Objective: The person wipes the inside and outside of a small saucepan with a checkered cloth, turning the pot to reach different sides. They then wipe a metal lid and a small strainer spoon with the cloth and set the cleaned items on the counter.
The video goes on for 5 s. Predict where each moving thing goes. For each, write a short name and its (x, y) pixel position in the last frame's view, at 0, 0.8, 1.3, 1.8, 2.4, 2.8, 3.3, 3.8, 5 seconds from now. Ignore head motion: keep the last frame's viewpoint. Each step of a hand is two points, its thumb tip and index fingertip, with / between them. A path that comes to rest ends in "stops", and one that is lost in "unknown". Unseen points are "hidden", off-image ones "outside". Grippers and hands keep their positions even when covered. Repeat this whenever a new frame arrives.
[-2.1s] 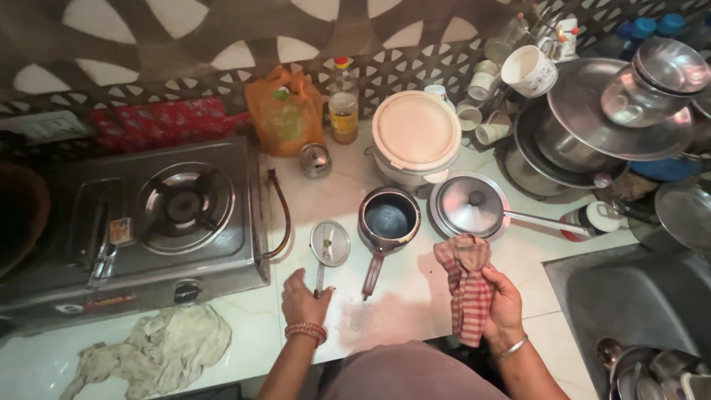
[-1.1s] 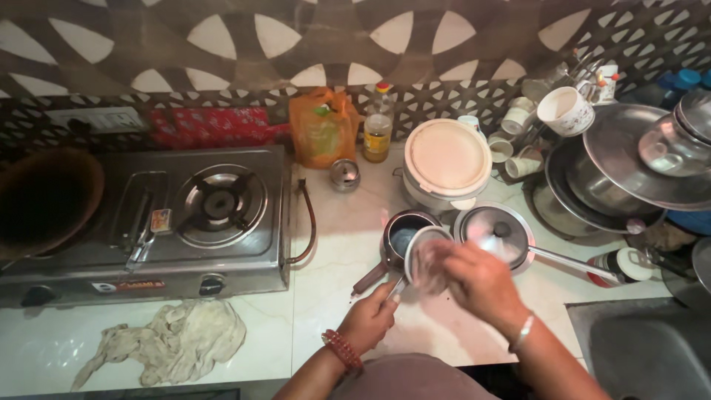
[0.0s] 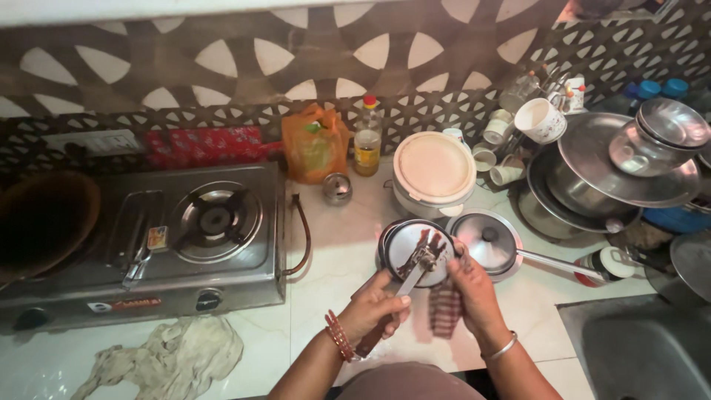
red checkered cloth: (447, 302) (405, 259) (409, 239) (430, 253) (431, 257) (425, 258) (387, 254) (389, 272) (403, 304)
small metal lid with long handle: (420, 258) (411, 275) (409, 267) (409, 249) (404, 237) (392, 232) (387, 223) (376, 216) (374, 219)
left hand: (408, 300)/(412, 269) (410, 312)/(404, 286) (409, 310)/(398, 285) (412, 294)/(402, 285) (407, 273)/(412, 272) (368, 248)/(409, 257) (366, 240)/(403, 238) (354, 240)/(393, 249) (353, 236)/(383, 236)
right hand: (457, 258)/(448, 244) (428, 269)/(414, 254) (424, 262)/(409, 242) (439, 259)/(436, 236) (438, 276)/(430, 250) (434, 272)/(427, 252) (408, 271)/(398, 252) (405, 288)/(400, 276) (409, 285)/(404, 284)

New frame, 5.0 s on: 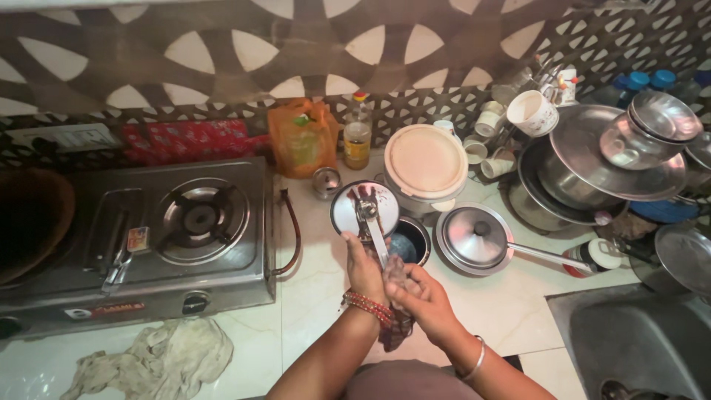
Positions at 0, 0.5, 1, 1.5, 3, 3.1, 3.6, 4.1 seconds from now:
red checkered cloth: (397, 300) (404, 311) (459, 271) (420, 280) (501, 211) (460, 206) (407, 234) (406, 292)
small metal lid with long handle: (366, 214) (358, 209) (355, 209) (410, 218) (423, 223) (424, 229) (413, 250) (394, 222)
left hand: (344, 233)/(375, 232) (340, 237)/(376, 232) (390, 264)/(400, 263) (414, 294)/(415, 286) (420, 301)/(422, 288) (423, 302)/(420, 284) (406, 309)/(403, 288) (380, 280)/(399, 278)
right hand: (402, 281)/(397, 280) (396, 308)/(391, 285) (480, 267)/(475, 242) (435, 276)/(422, 257) (495, 223)/(506, 199) (452, 246)/(449, 217) (423, 246)/(408, 217) (416, 262)/(399, 249)

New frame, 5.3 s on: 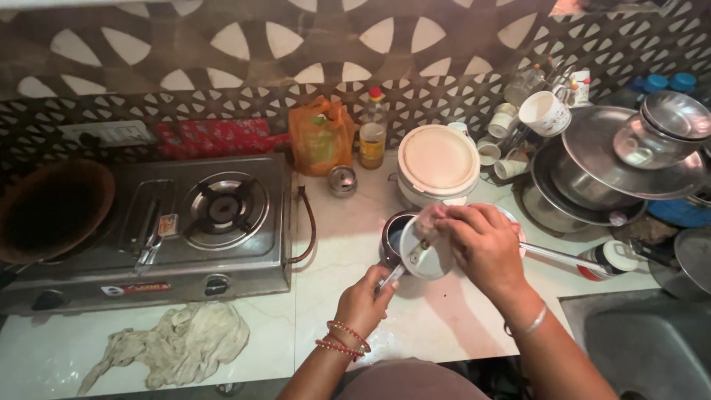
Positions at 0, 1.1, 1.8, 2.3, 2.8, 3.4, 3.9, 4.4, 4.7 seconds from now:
red checkered cloth: (435, 223) (416, 254) (434, 239) (421, 258) (434, 241) (421, 242) (447, 242) (457, 232) (455, 252)
small metal lid with long handle: (425, 249) (418, 231) (422, 245) (423, 243) (415, 245) (412, 245) (431, 253) (437, 257) (431, 257)
left hand: (397, 284)/(389, 279) (393, 271)/(391, 255) (395, 283)/(394, 270) (397, 284)/(397, 272) (393, 288)/(394, 276) (394, 284)/(393, 271) (407, 288)/(405, 274) (420, 295)/(415, 279) (412, 298)/(407, 280)
right hand: (457, 238)/(445, 222) (428, 277)/(421, 260) (446, 253)/(441, 236) (436, 281)/(427, 263) (446, 259)/(441, 241) (430, 259)/(424, 240) (460, 249)/(452, 234) (468, 241)/(458, 233) (469, 267)/(461, 252)

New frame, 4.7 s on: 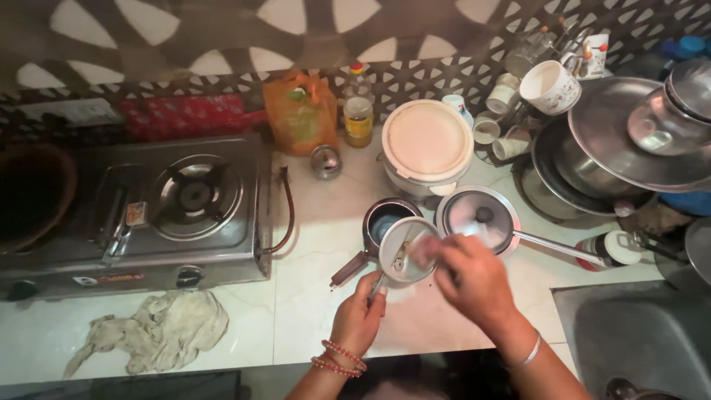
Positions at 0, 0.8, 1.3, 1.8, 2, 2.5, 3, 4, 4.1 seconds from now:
red checkered cloth: (425, 251) (381, 233) (373, 231) (370, 255) (385, 247) (383, 262) (375, 249) (365, 213) (381, 207)
small metal lid with long handle: (407, 251) (376, 240) (377, 238) (378, 246) (378, 242) (377, 232) (382, 231) (372, 241) (378, 243)
left hand: (383, 294)/(381, 274) (347, 279)/(347, 260) (354, 273)/(360, 268) (361, 274)/(357, 256) (360, 272)/(354, 261) (361, 267)/(357, 260) (360, 263)/(355, 253) (355, 254)/(366, 281) (359, 258)/(368, 286)
right hand: (441, 268)/(432, 252) (395, 247)/(388, 230) (389, 246)/(381, 231) (382, 266)/(370, 248) (389, 259)/(389, 238) (388, 265)/(382, 254) (389, 258)/(380, 245) (384, 229)/(379, 213) (395, 214)/(387, 205)

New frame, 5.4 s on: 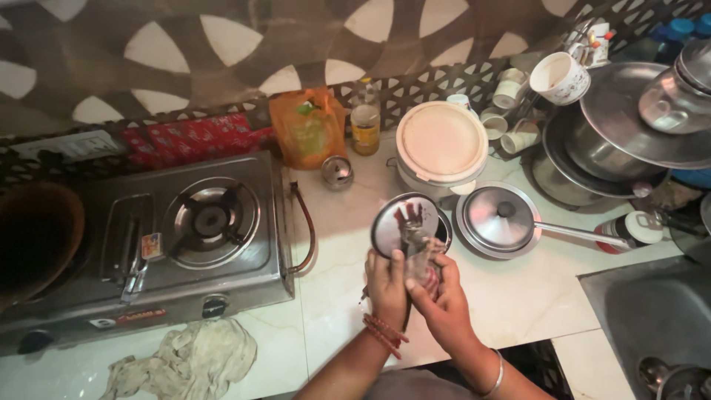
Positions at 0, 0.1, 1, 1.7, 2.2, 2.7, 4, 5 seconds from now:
red checkered cloth: (423, 268) (421, 268) (417, 290) (418, 306) (463, 233) (421, 287) (430, 218) (423, 263)
small metal lid with long handle: (404, 230) (403, 229) (393, 228) (355, 200) (391, 243) (396, 235) (405, 243) (388, 229)
left hand: (398, 253)/(397, 243) (390, 254)/(399, 244) (396, 255)/(403, 247) (366, 223)/(375, 219) (398, 274)/(387, 253) (406, 270)/(397, 251) (413, 276)/(402, 256) (388, 251)/(394, 262)
right hand: (414, 284)/(425, 259) (414, 278)/(421, 261) (400, 322)/(400, 290) (403, 316)/(405, 307) (493, 238)/(471, 209) (432, 248)/(412, 264) (435, 225)/(433, 223) (421, 258)/(420, 261)

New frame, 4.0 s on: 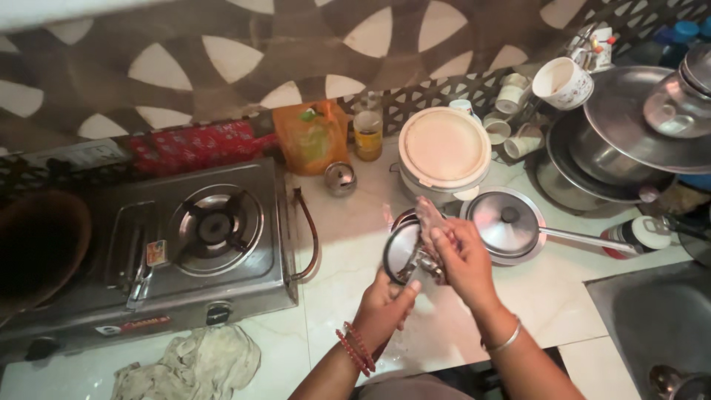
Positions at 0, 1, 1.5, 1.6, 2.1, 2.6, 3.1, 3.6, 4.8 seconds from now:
red checkered cloth: (432, 228) (425, 274) (422, 295) (453, 291) (486, 291) (471, 244) (416, 215) (413, 259) (460, 229)
small metal lid with long handle: (407, 253) (389, 240) (366, 227) (345, 221) (350, 243) stops
small dark saucepan: (407, 222) (407, 222) (407, 222) (407, 222) (407, 222) (413, 237) (406, 243) (421, 237) (453, 247)
left hand: (415, 287)/(404, 266) (389, 262)/(395, 273) (372, 256)/(372, 251) (363, 252)/(351, 244) (350, 278)/(339, 251) (415, 278)/(384, 251) (414, 272)/(387, 251) (417, 276)/(390, 251) (415, 270)/(413, 289)
right hand: (437, 235)/(435, 233) (423, 269)/(422, 272) (422, 285)/(423, 284) (447, 277)/(444, 274) (496, 266)/(484, 273) (478, 223)/(469, 226) (416, 220)/(424, 216) (422, 266)/(424, 255) (465, 235)/(467, 224)

